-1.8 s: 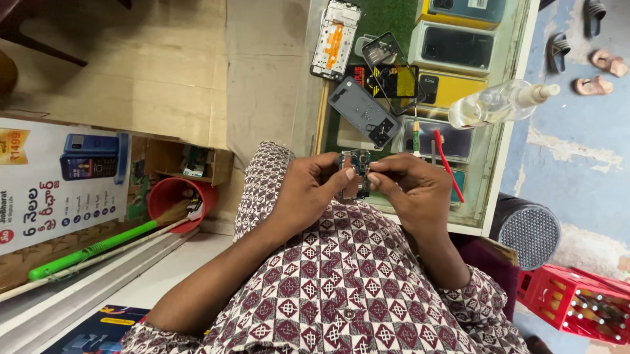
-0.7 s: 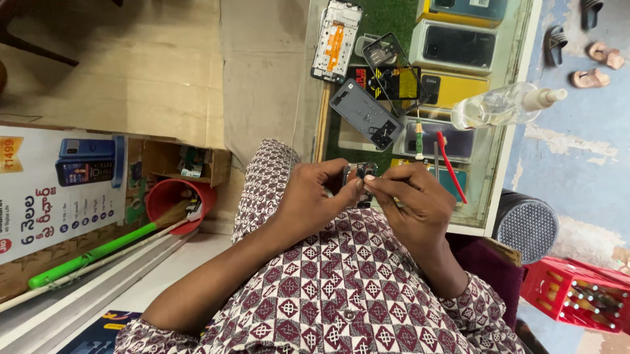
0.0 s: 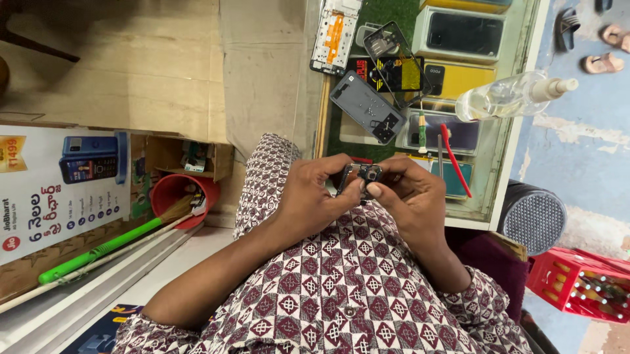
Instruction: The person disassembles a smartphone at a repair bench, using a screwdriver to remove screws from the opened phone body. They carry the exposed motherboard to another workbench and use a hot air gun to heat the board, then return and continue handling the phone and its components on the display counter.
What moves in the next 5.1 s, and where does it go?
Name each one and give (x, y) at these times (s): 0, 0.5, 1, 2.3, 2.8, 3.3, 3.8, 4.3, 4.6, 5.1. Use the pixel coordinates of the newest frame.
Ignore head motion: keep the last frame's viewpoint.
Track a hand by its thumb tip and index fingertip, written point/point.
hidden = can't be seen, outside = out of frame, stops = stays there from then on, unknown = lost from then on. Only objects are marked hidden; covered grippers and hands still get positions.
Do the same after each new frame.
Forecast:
small phone motherboard with copper shield: (360, 177) (363, 183) (362, 188) (363, 190) (340, 174) (349, 165) (361, 154) (407, 133) (381, 137) (363, 135)
left hand: (359, 183)/(349, 184) (363, 194)/(355, 189) (361, 196)/(351, 190) (362, 194)/(359, 202) (339, 178)/(340, 183) (349, 169)/(343, 177) (360, 160)/(361, 163) (338, 95)/(334, 81) (359, 87)/(355, 74) (364, 149)/(367, 152)
right hand: (374, 186)/(378, 171) (374, 192)/(376, 180) (376, 197)/(378, 183) (474, 267)/(460, 281) outside outside (383, 171)/(379, 159) (411, 150)/(413, 146) (388, 152)/(391, 151) (375, 149)/(374, 145)

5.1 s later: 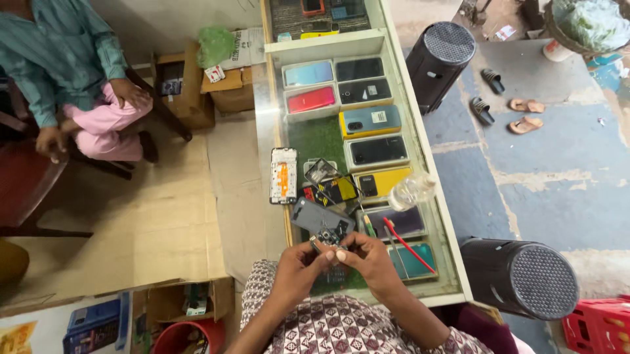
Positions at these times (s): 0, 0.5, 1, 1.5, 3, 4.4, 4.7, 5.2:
small phone motherboard with copper shield: (327, 242) (323, 259) (344, 234) (335, 243) (363, 174) (351, 164) stops
opened phone body with orange flex cable: (283, 175) (283, 175) (283, 175) (283, 175) (275, 181) (332, 342) outside outside
metal tweezers: (398, 254) (398, 254) (398, 254) (398, 254) (398, 254) (398, 254) (394, 247) (485, 323)
left hand: (329, 254)/(334, 256) (327, 269)/(331, 270) (271, 214)/(274, 218) (298, 225)/(303, 225) (294, 183)/(262, 160) (292, 274)/(354, 271) (314, 284)/(380, 288) (328, 293)/(391, 294)
right hand: (340, 251)/(340, 248) (346, 262)/(337, 254) (357, 241)/(357, 242) (347, 246)/(345, 246) (363, 188)/(381, 171) (410, 260)/(411, 245) (412, 257)/(409, 235) (473, 293)/(480, 284)

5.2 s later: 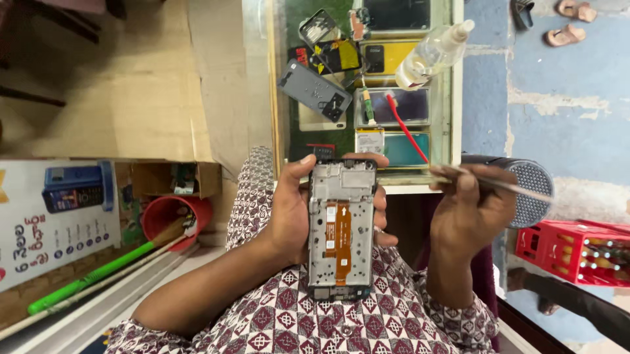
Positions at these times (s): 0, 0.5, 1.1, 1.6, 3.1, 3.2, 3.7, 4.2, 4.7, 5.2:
opened phone body with orange flex cable: (341, 228) (333, 224) (283, 148) (295, 165) (290, 172) (293, 177) (292, 188) (297, 180) (300, 176) (303, 172)
metal tweezers: (490, 182) (435, 194) (396, 136) (383, 134) (383, 134) (383, 134) (383, 134) hidden hidden hidden
red toothbrush: (408, 131) (408, 131) (408, 131) (397, 112) hidden (511, 56) (352, 125) (301, 96) (316, 85) (308, 90)
left hand: (310, 153)/(381, 163) (303, 142)/(370, 159) (244, 97)/(314, 98) (265, 107)/(327, 113) (258, 109)/(320, 112) (262, 108)/(324, 112) (268, 116)/(325, 122) (275, 110)/(325, 119) stops
right hand: (469, 175)/(478, 168) (422, 194)/(436, 183) (398, 162)/(412, 176) (399, 128)/(405, 118) (492, 25)/(488, 20) (518, 23)/(513, 20) (391, 132)/(391, 126) (343, 114)/(347, 114) (346, 113)/(352, 115) (341, 109)/(348, 110)

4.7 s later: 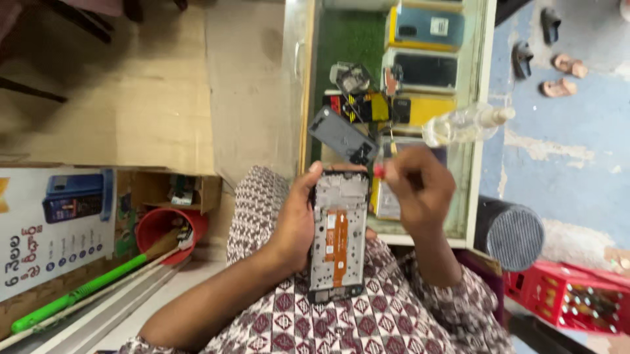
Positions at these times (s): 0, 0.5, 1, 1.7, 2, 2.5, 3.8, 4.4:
opened phone body with orange flex cable: (339, 236) (341, 232) (340, 235) (340, 234) (338, 241) (338, 239) (332, 245) (333, 254)
red toothbrush: (382, 172) (370, 175) (394, 166) (379, 173) (370, 175) (371, 179) (380, 157) (397, 187)
left hand: (314, 163)/(360, 173) (314, 162)/(360, 170) (314, 164)/(358, 173) (318, 162)/(362, 172) (312, 171)/(352, 175) (316, 168)/(356, 172) (297, 169)/(347, 172) (291, 181)/(343, 181)
right hand: (384, 174)/(387, 175) (377, 168)/(383, 169) (372, 164)/(381, 166) (381, 164)/(384, 165) (375, 175)/(380, 173) (375, 177)/(379, 175) (385, 161)/(387, 168) (403, 187)/(403, 182)

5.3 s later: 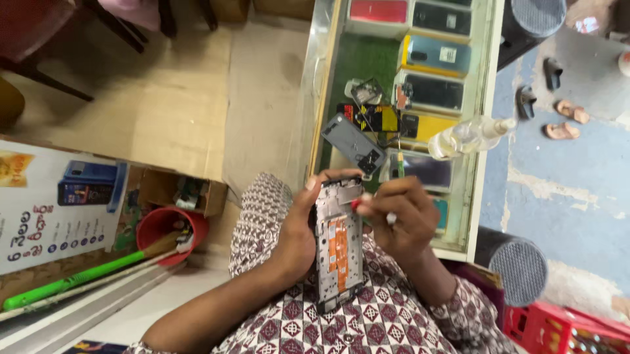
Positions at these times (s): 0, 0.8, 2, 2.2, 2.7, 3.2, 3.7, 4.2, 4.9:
opened phone body with orange flex cable: (340, 243) (341, 223) (345, 221) (345, 224) (345, 233) (349, 226) (347, 233) stops
red toothbrush: (359, 205) (365, 174) (412, 154) (367, 168) (385, 153) (399, 151) (397, 139) (394, 153) (409, 147)
left hand: (312, 177)/(356, 174) (322, 158)/(363, 165) (321, 143)/(375, 163) (323, 148)/(372, 171) (327, 156)/(374, 183) (331, 149)/(381, 173) (340, 164)/(385, 194) (337, 165)/(377, 189) (341, 171)/(377, 191)
right hand: (357, 202)/(370, 201) (365, 180)/(373, 185) (419, 157)/(420, 150) (374, 168)/(380, 163) (356, 171)/(360, 159) (395, 149)/(403, 145) (356, 162)/(364, 159) (347, 176)/(353, 168) (357, 173)/(356, 172)

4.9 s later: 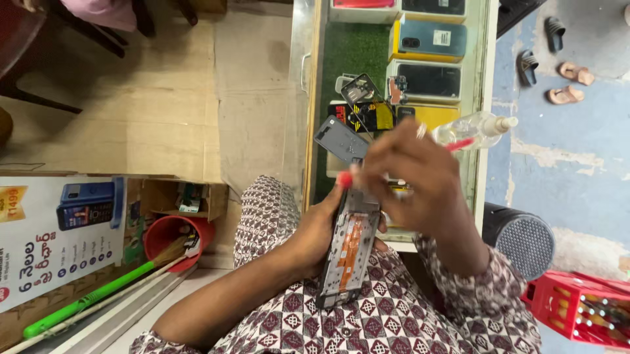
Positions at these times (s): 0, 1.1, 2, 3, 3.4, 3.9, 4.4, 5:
opened phone body with orange flex cable: (348, 246) (361, 200) (349, 211) (323, 185) (327, 194) (325, 197) (330, 209) (338, 216)
red toothbrush: (406, 161) (392, 191) (367, 193) (401, 203) (367, 170) (353, 212) (388, 195) (401, 184)
left hand: (337, 181)/(377, 196) (352, 227)/(377, 170) (356, 236)/(370, 179) (280, 133)/(332, 124) (291, 138)/(343, 135) (299, 141)/(347, 140) (318, 145)/(367, 146) (303, 153)/(348, 147)
right hand: (353, 191)/(352, 192) (401, 200)/(405, 194) (382, 187)/(385, 183) (412, 201)/(403, 194) (377, 174)/(377, 171) (362, 207)/(365, 210) (399, 197)/(399, 195) (407, 182)/(413, 182)

